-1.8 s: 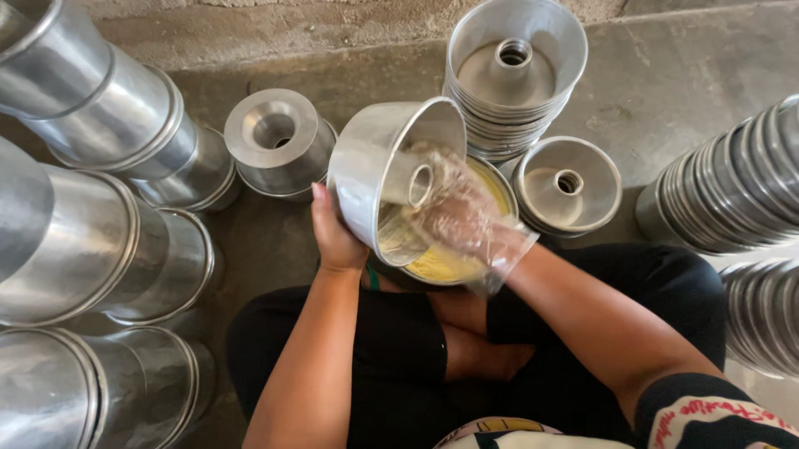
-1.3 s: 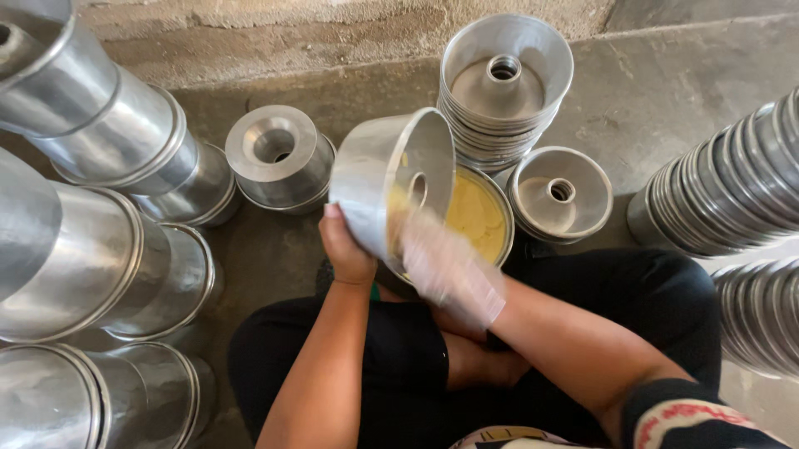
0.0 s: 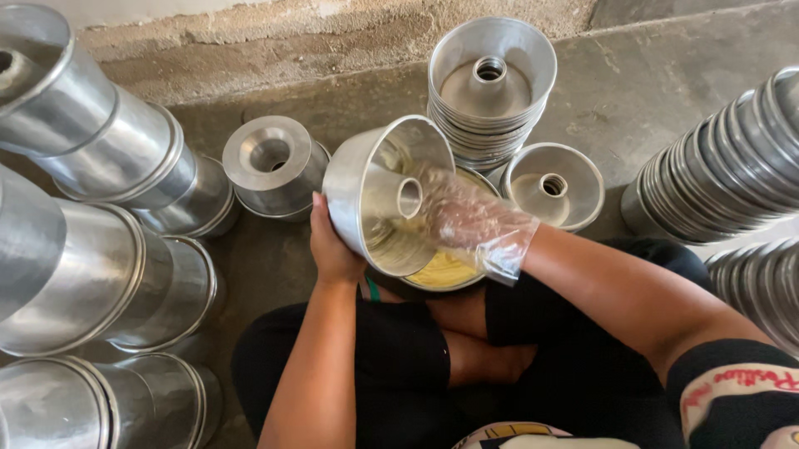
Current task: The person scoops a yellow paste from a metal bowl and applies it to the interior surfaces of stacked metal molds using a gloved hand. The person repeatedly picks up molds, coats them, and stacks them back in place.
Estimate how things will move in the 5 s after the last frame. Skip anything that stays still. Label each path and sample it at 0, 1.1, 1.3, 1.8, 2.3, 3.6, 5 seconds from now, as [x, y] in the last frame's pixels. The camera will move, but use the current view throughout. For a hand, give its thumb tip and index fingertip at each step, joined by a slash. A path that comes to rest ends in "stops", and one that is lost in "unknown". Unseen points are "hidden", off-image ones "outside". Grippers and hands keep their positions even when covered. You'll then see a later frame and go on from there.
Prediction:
aluminium tube cake mold: [388, 196] [397, 208] [393, 199] [411, 207] [405, 198] [417, 192] [366, 179]
yellow greasing sponge: [399, 160] [407, 171] [400, 248] [390, 231] [380, 212] hidden [396, 231]
left hand: [311, 199]/[346, 179] [316, 203]/[359, 181] [314, 203]/[357, 181] [383, 225]/[400, 213] [325, 192]/[373, 181] [384, 228]/[405, 208] [343, 210]/[353, 197]
right hand: [414, 211]/[401, 209] [420, 228]/[406, 224] [413, 251]/[398, 245] [404, 177]/[385, 172] [376, 212]/[357, 207] [422, 134]/[406, 124] [399, 209]/[370, 198]

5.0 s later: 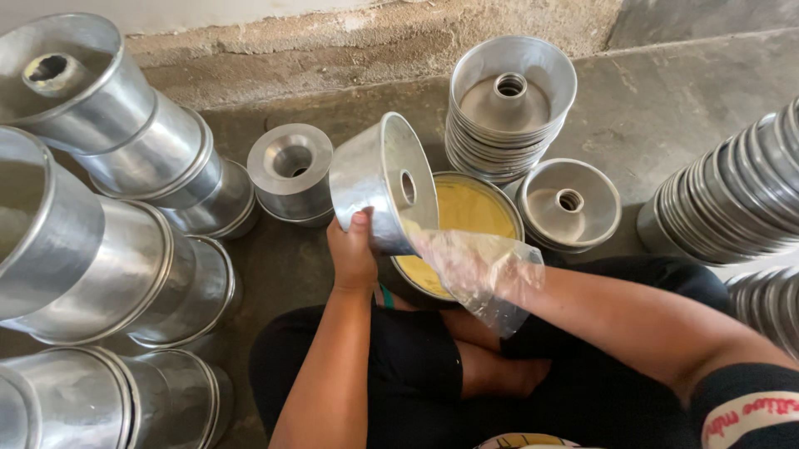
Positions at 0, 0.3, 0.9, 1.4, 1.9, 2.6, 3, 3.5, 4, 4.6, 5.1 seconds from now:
aluminium tube cake mold: [385, 185] [360, 160] [282, 132] [274, 139] [276, 143] [269, 140] stops
aluminium tube cake mold: [512, 87] [512, 87] [512, 87] [512, 87] [512, 87] [516, 86] [479, 99] [527, 54] [632, 37] [620, 44] [437, 182]
aluminium tube cake mold: hidden hidden hidden hidden hidden hidden hidden [427, 160] [473, 87] [511, 91] [511, 91]
yellow greasing sponge: [416, 234] [407, 129] [284, 134] [272, 137] [296, 105] [512, 92] [483, 116] [539, 72] [627, 61] [631, 67] [467, 168]
left hand: [361, 213]/[369, 202] [369, 212]/[358, 190] [259, 190]/[248, 180] [272, 191]/[237, 181] [265, 195]/[234, 189] [429, 195]/[436, 181] [388, 177]/[411, 164] [346, 185]/[375, 166] [398, 117]/[422, 111] [458, 126]/[451, 114] [382, 195]/[408, 190]
right hand: [420, 213]/[391, 202] [428, 135]/[402, 115] [308, 145]/[294, 140] [296, 141]/[289, 140] [331, 77]/[301, 86] [524, 88]/[527, 91] [475, 116]/[470, 119] [507, 101]/[506, 102] [623, 70]/[627, 71] [626, 76]/[632, 62] [473, 187]/[461, 170]

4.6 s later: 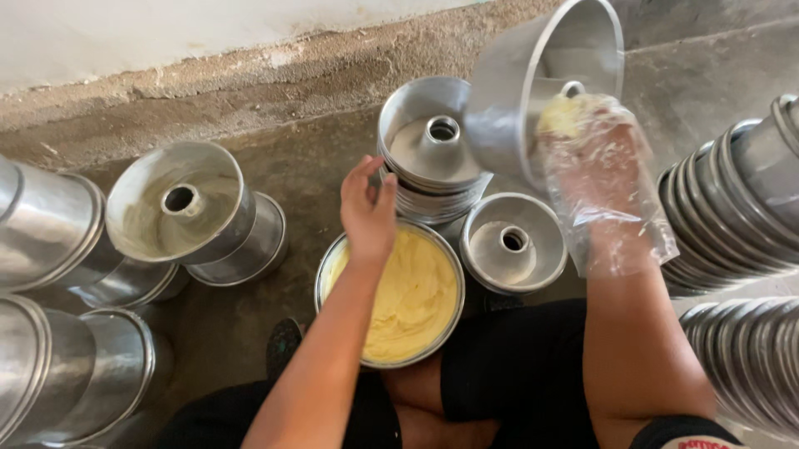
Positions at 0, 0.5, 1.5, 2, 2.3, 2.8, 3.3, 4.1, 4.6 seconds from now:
aluminium tube cake mold: [547, 95] [352, 262] [307, 253] [314, 258] [338, 281] [338, 294] [356, 306] [331, 291] [324, 286]
yellow greasing sponge: [564, 117] [381, 249] hidden hidden hidden hidden hidden hidden hidden
left hand: [386, 181]/[381, 165] [296, 274]/[335, 256] [271, 287]/[282, 259] [259, 285]/[290, 253] [271, 288]/[308, 263] [280, 310]/[312, 290] [272, 283]/[312, 265] [260, 298]/[301, 271] [298, 323]/[317, 291]
right hand: [560, 127]/[565, 112] [387, 272]/[375, 249] unknown

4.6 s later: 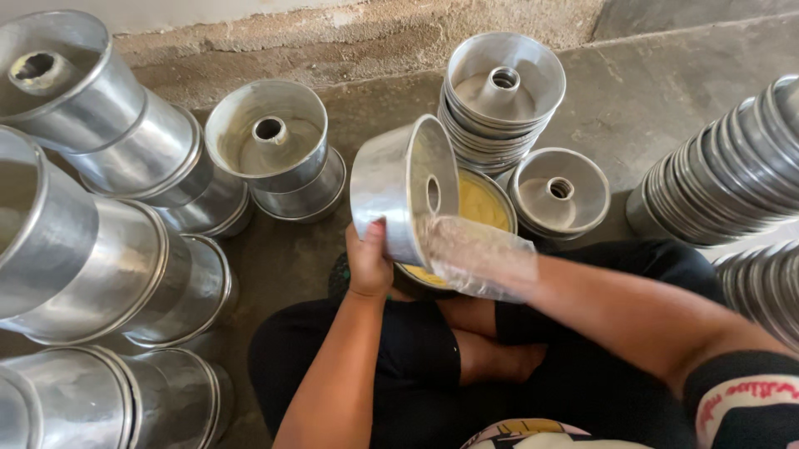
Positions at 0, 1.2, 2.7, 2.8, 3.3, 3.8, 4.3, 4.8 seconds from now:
aluminium tube cake mold: [404, 191] [416, 203] [406, 201] [400, 203] [402, 199] [418, 170] [331, 82] [250, 104]
left hand: [378, 224]/[389, 204] [369, 207]/[398, 195] [324, 208]/[368, 187] [317, 209]/[366, 186] [347, 215]/[377, 195] [433, 237]/[400, 197] [377, 164]/[330, 108] [294, 126]/[263, 74]

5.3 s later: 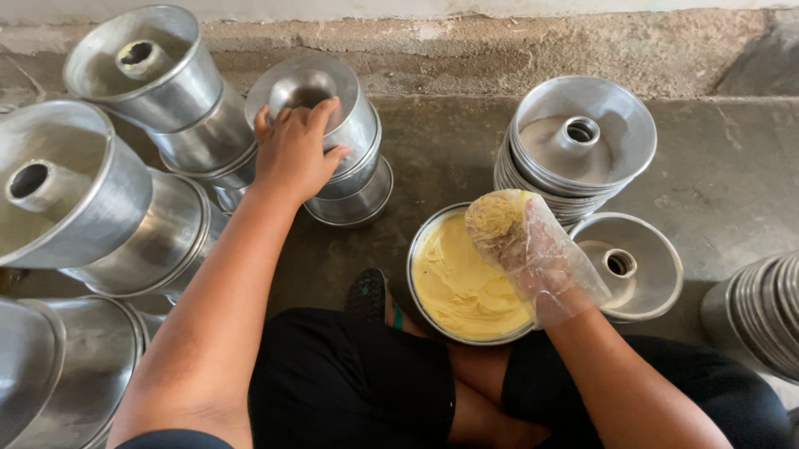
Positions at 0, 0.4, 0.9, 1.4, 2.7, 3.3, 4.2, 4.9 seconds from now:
aluminium tube cake mold: [583, 132] [583, 132] [581, 133] [578, 135] [440, 227] [431, 250] [418, 274] [441, 281]
yellow greasing sponge: [497, 217] [611, 164] [684, 171] [693, 169] [517, 244] [540, 234] [412, 317] [475, 246]
left hand: [347, 151]/[331, 100] [437, 150]/[434, 132] [530, 122]/[512, 106] [510, 126]/[505, 116] [382, 220]/[372, 203] [396, 257]/[368, 218] [352, 271]/[387, 254] [381, 260]/[413, 258]
right hand: [535, 199]/[502, 197] [664, 148]/[626, 136] [745, 144]/[710, 133] [749, 143]/[716, 133] [521, 244]/[514, 252] [562, 222]/[553, 226] [428, 314]/[416, 310] [501, 245]/[484, 236]

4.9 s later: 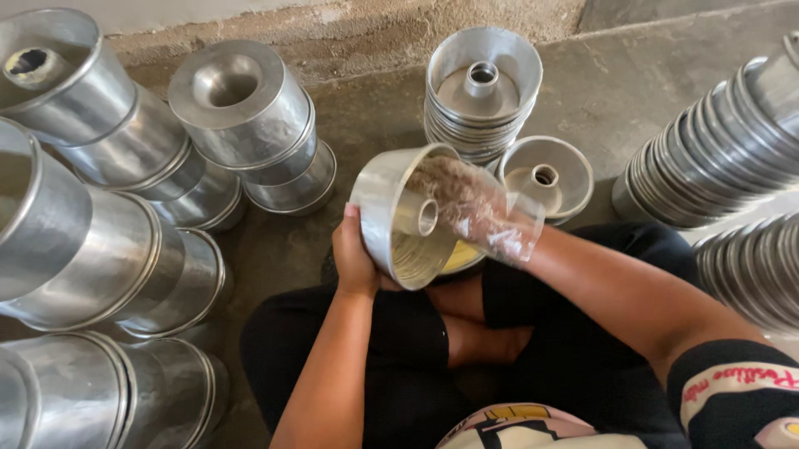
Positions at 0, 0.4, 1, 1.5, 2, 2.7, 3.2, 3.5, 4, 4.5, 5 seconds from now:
aluminium tube cake mold: [406, 216] [401, 198] [473, 180] [465, 174] [450, 178] [468, 172] [436, 181] [478, 175] [465, 174] [458, 179] [438, 183]
left hand: [348, 209]/[376, 204] [362, 206]/[379, 194] [468, 235]/[440, 185] [457, 191]/[442, 170] [439, 193]/[442, 182] [463, 209]/[450, 175] [423, 175]/[430, 171] [472, 238]/[453, 189] [457, 206]/[444, 177] [452, 193]/[445, 173] [428, 181]/[432, 176]
right hand: [448, 169]/[432, 166] [423, 216]/[413, 212] [459, 160]/[442, 150] [451, 167]/[435, 157] [443, 198]/[427, 188] [460, 168]/[443, 157] [449, 187]/[436, 175] [465, 162]/[449, 149] [458, 181]/[443, 168] [460, 179]/[442, 172] [440, 184]/[430, 166]

